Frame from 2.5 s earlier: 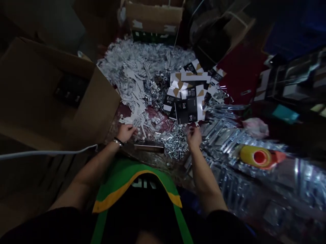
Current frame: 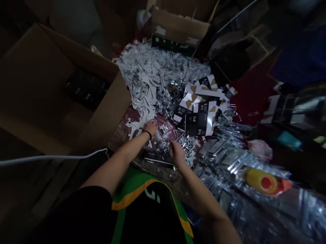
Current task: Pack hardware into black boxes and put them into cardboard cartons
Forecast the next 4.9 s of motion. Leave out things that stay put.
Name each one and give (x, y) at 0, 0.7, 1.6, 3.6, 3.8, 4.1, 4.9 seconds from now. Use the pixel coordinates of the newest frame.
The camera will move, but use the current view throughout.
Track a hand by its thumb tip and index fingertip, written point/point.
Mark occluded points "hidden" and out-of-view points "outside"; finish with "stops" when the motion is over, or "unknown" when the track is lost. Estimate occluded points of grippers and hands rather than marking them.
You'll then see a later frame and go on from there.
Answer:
black product box: (200, 120) (200, 120) (200, 120) hidden (176, 121) (167, 151) (153, 176)
left hand: (156, 130)/(159, 127) (156, 172)/(156, 171) (145, 159)/(149, 150) (124, 77)/(117, 68) (165, 95)/(155, 72) (158, 131)/(153, 121) (146, 169)/(149, 163)
right hand: (167, 148)/(164, 144) (179, 157)/(179, 155) (165, 163)/(165, 154) unknown

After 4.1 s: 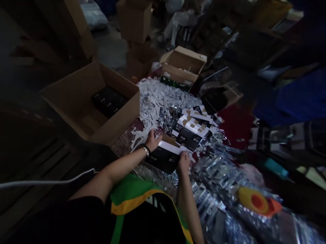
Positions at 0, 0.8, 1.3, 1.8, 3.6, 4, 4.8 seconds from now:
black product box: (166, 155) (151, 176) (152, 159) (152, 159) (155, 160) (154, 161) (155, 157)
left hand: (159, 136)/(157, 128) (144, 170)/(148, 166) (151, 148)/(151, 149) (140, 144)/(138, 142) (146, 170)/(147, 160) (139, 166)/(143, 159) (144, 158)/(145, 157)
right hand: (184, 151)/(182, 147) (153, 176)/(153, 179) (170, 169)/(168, 165) (192, 161)/(193, 160) (190, 190)/(201, 187) (150, 164)/(147, 159) (164, 136)/(164, 136)

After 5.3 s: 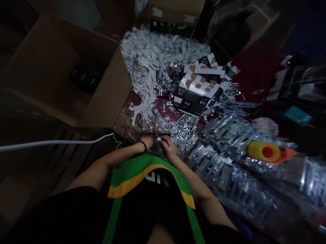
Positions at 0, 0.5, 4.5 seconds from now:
black product box: (195, 95) (195, 95) (157, 145)
left hand: (153, 139)/(155, 137) (145, 139)/(146, 130) (149, 136)/(152, 129)
right hand: (160, 142)/(158, 140) (166, 142)/(167, 131) (168, 141)/(168, 133)

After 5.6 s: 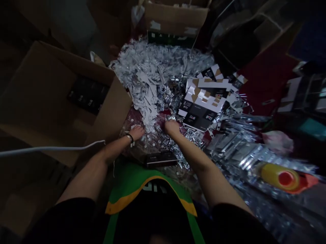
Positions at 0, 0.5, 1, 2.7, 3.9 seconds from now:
left hand: (143, 133)/(143, 135) (135, 138)/(132, 136) (145, 138)/(142, 140) (152, 167)/(154, 158) unknown
right hand: (167, 126)/(167, 125) (177, 130)/(177, 126) (197, 146)/(198, 146) (161, 174)/(160, 168) (180, 176)/(176, 170)

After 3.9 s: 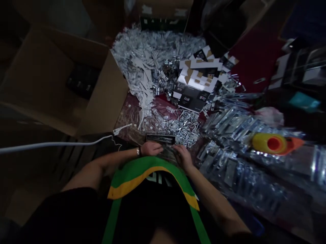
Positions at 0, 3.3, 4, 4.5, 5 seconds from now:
black product box: (194, 90) hidden (162, 143) (155, 152) (160, 138)

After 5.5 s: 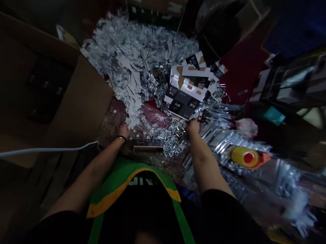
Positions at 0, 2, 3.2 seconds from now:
left hand: (128, 130)/(129, 129) (140, 152)/(142, 145) (146, 153)/(148, 153)

